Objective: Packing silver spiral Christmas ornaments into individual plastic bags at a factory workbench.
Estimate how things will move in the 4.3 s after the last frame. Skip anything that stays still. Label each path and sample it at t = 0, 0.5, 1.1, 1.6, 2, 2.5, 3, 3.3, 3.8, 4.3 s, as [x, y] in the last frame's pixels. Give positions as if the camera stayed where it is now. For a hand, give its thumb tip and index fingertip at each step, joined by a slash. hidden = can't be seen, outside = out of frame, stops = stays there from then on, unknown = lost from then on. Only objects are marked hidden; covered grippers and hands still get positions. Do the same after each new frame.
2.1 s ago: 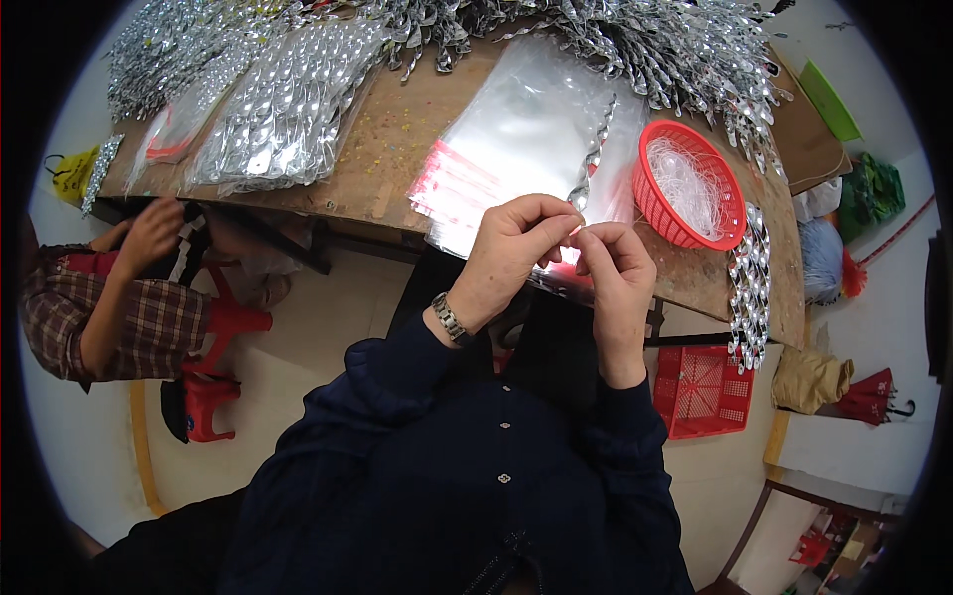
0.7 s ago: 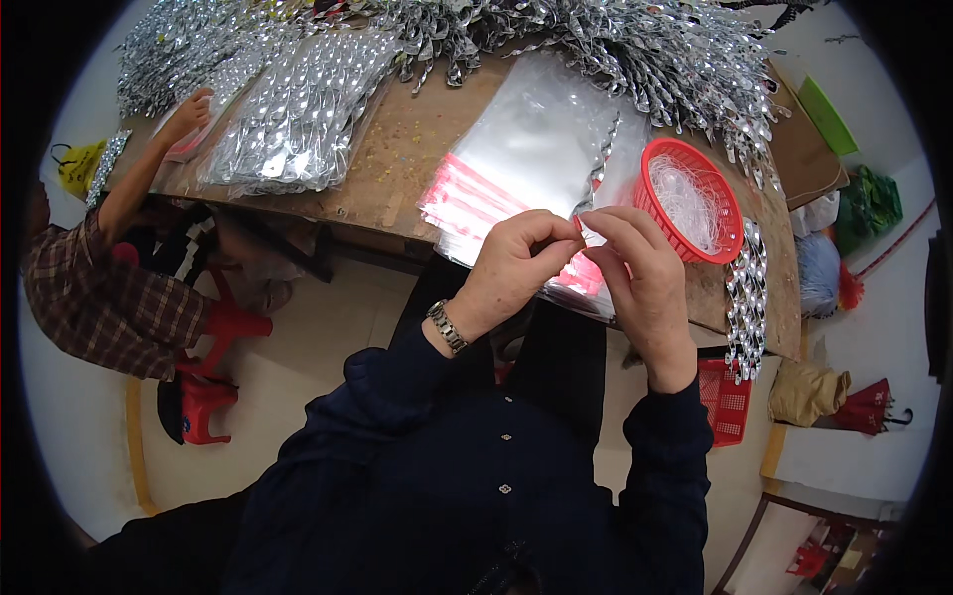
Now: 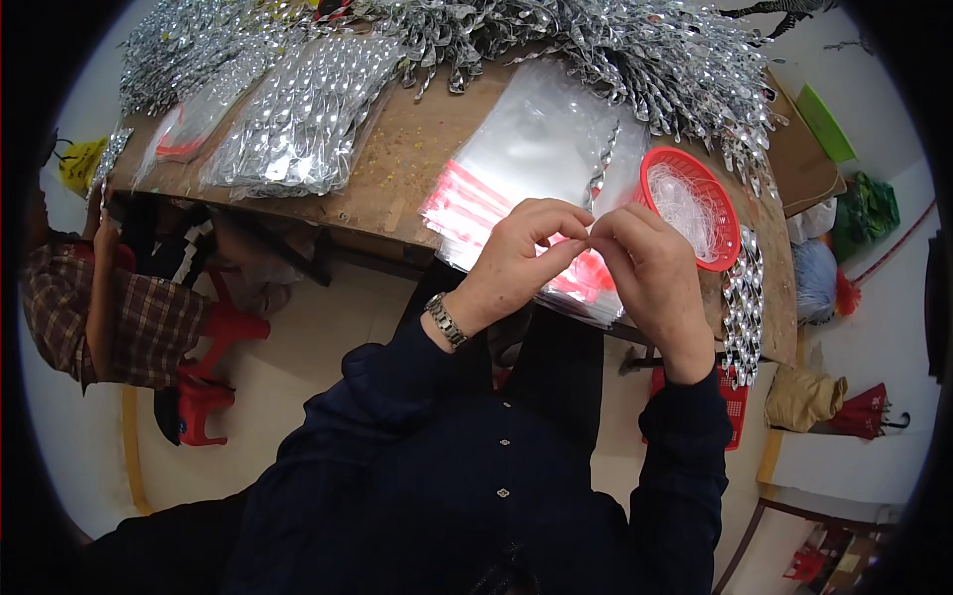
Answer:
silver spiral ornament: [599, 177] [601, 162] [610, 140] [591, 276] [568, 353] [527, 348] [504, 356] stops
thin clear string: [590, 237] [612, 192] [659, 164] [849, 198] [855, 257] [664, 225] [634, 233] [621, 240] [614, 248] [622, 262]
left hand: [575, 245]/[584, 237] [597, 200]/[611, 201] [612, 159]/[618, 154] [818, 139]/[815, 136] [831, 199]/[830, 205] [627, 222]/[630, 227] [615, 238]/[619, 240] [612, 249]/[616, 247] [612, 253]/[615, 262] [609, 260]/[615, 267]
right hand: [605, 240]/[608, 235] [625, 188]/[628, 189] [712, 181]/[707, 180] [862, 277]/[859, 277] [881, 335]/[886, 321] [728, 267]/[724, 263] [641, 271]/[646, 266] [627, 282]/[632, 278] [624, 295]/[626, 287] [637, 278]/[639, 272]

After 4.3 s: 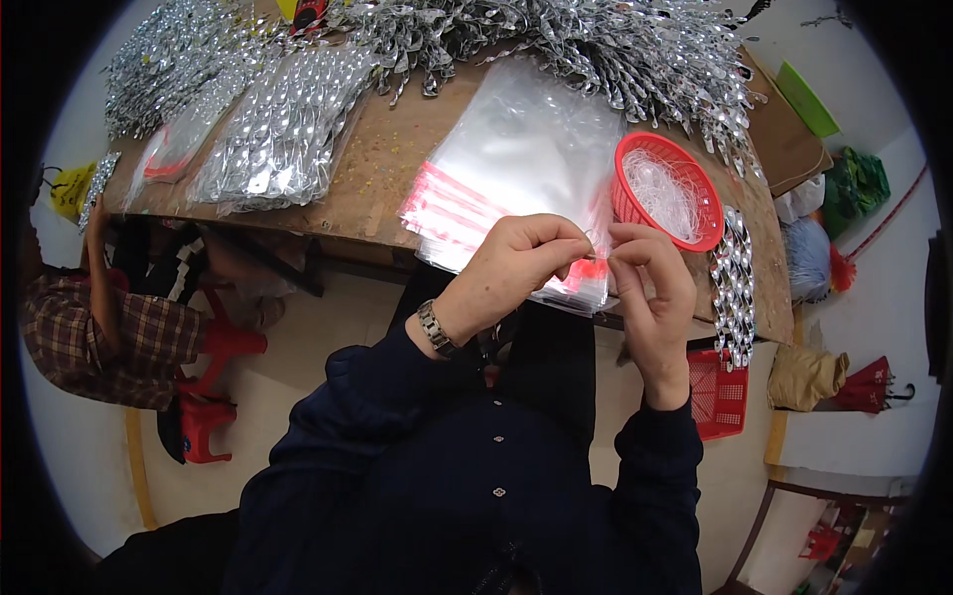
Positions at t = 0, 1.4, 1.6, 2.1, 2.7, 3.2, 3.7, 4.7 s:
silver spiral ornament: [493, 351] [494, 351] [492, 357] [488, 364] [487, 377] [491, 369] [493, 367] [487, 357]
thin clear string: [600, 247] [587, 253] [586, 252] [580, 251] [581, 255] [583, 255] [585, 270] [578, 268]
left hand: [586, 246]/[593, 253] [576, 251]/[585, 256] [575, 257]/[585, 259] [571, 264]/[579, 267] [566, 268]/[573, 260] [568, 257]/[580, 265] [567, 267]/[573, 276] [545, 260]/[549, 275]
right hand: [617, 262]/[618, 257] [602, 266]/[602, 261] [597, 262]/[599, 256] [591, 262]/[593, 258] [591, 260]/[595, 258] [594, 258]/[590, 258] [646, 247]/[637, 244] [609, 272]/[616, 269]

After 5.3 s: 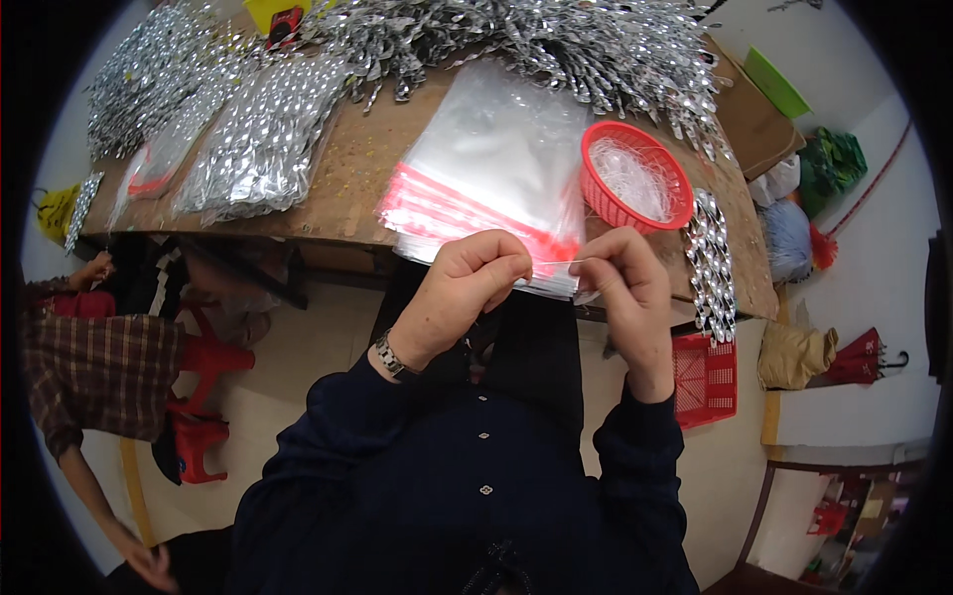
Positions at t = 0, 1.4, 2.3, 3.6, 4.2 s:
silver spiral ornament: [476, 345] [519, 342] [576, 329] [704, 252] [707, 253]
thin clear string: [554, 263] [583, 246] [530, 225] hidden hidden
left hand: [521, 261]/[522, 277] [535, 224]/[526, 250] [520, 154]/[550, 162] [396, 282]/[413, 277] [341, 272]/[357, 263]
right hand: [589, 262]/[586, 256] [636, 255]/[631, 262] [574, 336]/[566, 328] [718, 239]/[724, 241] [719, 249]/[723, 250]

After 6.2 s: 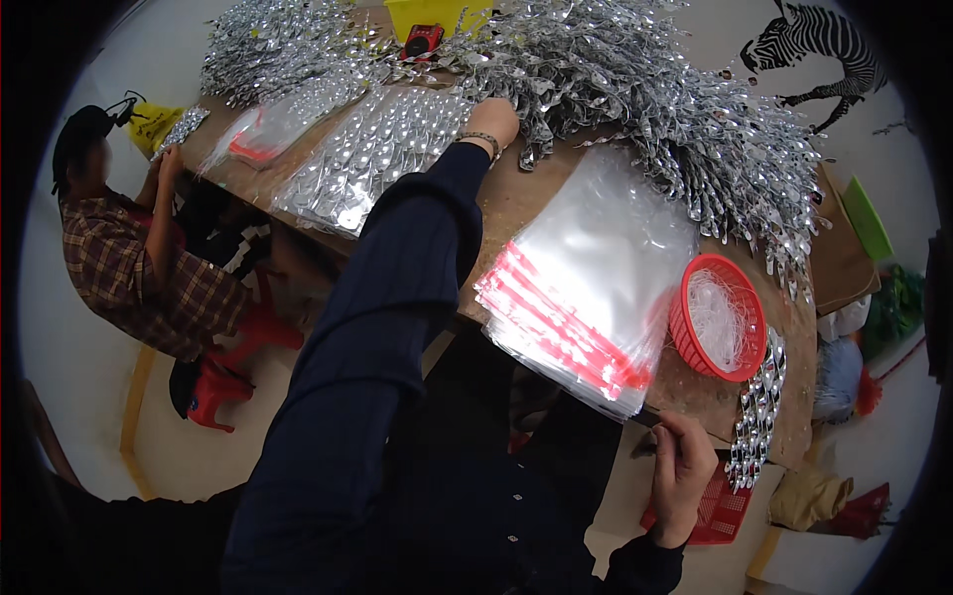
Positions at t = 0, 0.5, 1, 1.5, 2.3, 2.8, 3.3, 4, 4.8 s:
silver spiral ornament: hidden [534, 136] [554, 262] [516, 341] [565, 336] [565, 342] [558, 338] [581, 329] [635, 340]
thin clear string: hidden hidden hidden hidden hidden hidden [722, 289] [736, 305] [691, 339]
left hand: [509, 114]/[507, 117] [531, 154]/[528, 151] [486, 287]/[494, 271] [391, 346]/[348, 224] [590, 318]/[603, 329] [593, 340]/[602, 350] [587, 337]/[596, 348] [608, 329]/[617, 339] [665, 349]/[672, 353]
right hand: [666, 430]/[667, 419] [641, 417]/[641, 405] [598, 342]/[609, 302] [567, 347]/[566, 340] [740, 315]/[741, 312] [718, 292]/[725, 293] [728, 289]/[728, 296] [753, 289]/[748, 296] [712, 343]/[705, 346]

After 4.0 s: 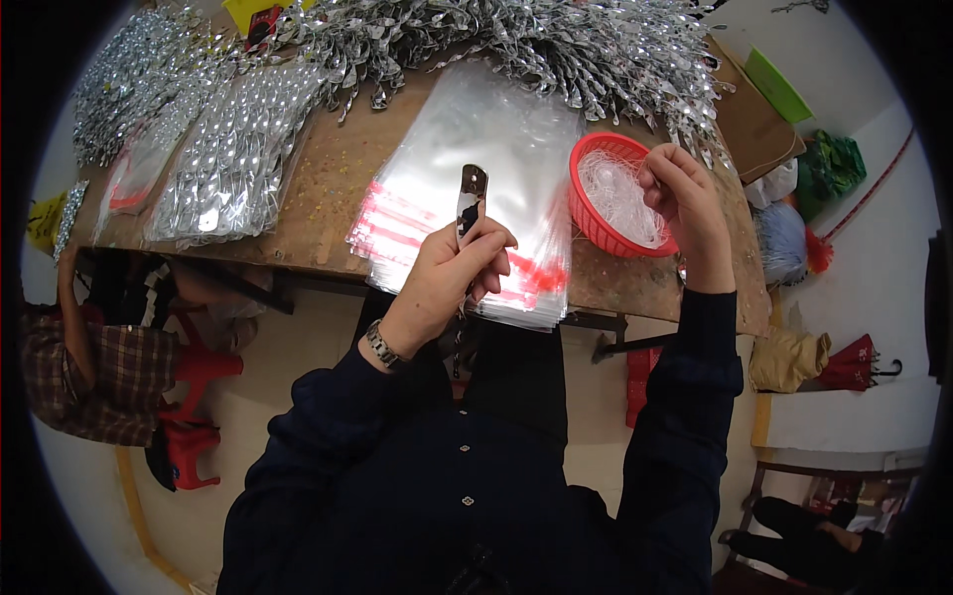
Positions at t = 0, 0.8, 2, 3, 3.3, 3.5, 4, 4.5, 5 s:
silver spiral ornament: [466, 245] [530, 239] [498, 276] [514, 270] [517, 272] [518, 273] [522, 276] [531, 289] [540, 306]
thin clear string: [640, 176] [592, 221] [581, 271] [575, 263] [572, 264] [571, 263] [570, 263] [568, 264] [567, 275]
left hand: [495, 236]/[510, 244] [566, 239]/[578, 242] [524, 290]/[524, 298] [519, 275]/[535, 283] [522, 284]/[534, 288] [524, 286]/[535, 287] [527, 291]/[538, 292] [536, 308]/[546, 301] [543, 328]/[536, 328]
right hand: [655, 155]/[651, 164] [618, 218]/[610, 224] [562, 301]/[563, 295] [567, 285]/[572, 289] [562, 285]/[570, 289] [565, 287]/[569, 290] [563, 284]/[567, 288] [567, 283]/[568, 287] [572, 282]/[569, 277]

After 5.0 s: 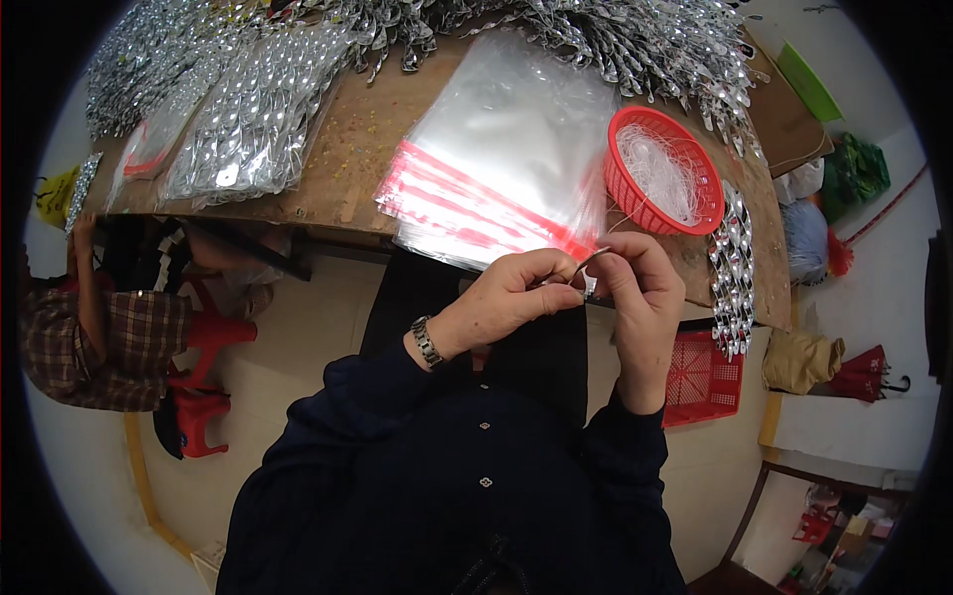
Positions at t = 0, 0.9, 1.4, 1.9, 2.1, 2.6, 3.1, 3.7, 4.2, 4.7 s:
silver spiral ornament: [576, 274] [584, 327] [714, 402] [569, 141] [539, 146] [507, 159] stops
thin clear string: [605, 244] [617, 262] [723, 367] [609, 298] [581, 283] [549, 266] [545, 278] [545, 257] [533, 231] [554, 236]
left hand: [577, 298]/[569, 297] [599, 301]/[597, 307] [705, 369]/[715, 342] [692, 313]/[715, 301] [582, 242]/[585, 231] [498, 169]/[505, 181] [457, 160]/[467, 168] [481, 189]/[485, 199] [514, 213]/[521, 203] [526, 233]/[533, 229]
right hand: [610, 251]/[607, 247] [620, 306]/[617, 305] [700, 382]/[720, 359] [644, 303]/[676, 297] [586, 251]/[585, 235] [594, 290]/[586, 274] [609, 319]/[603, 305] [590, 261]/[587, 260] [542, 243]/[539, 226] [546, 239]/[541, 237]

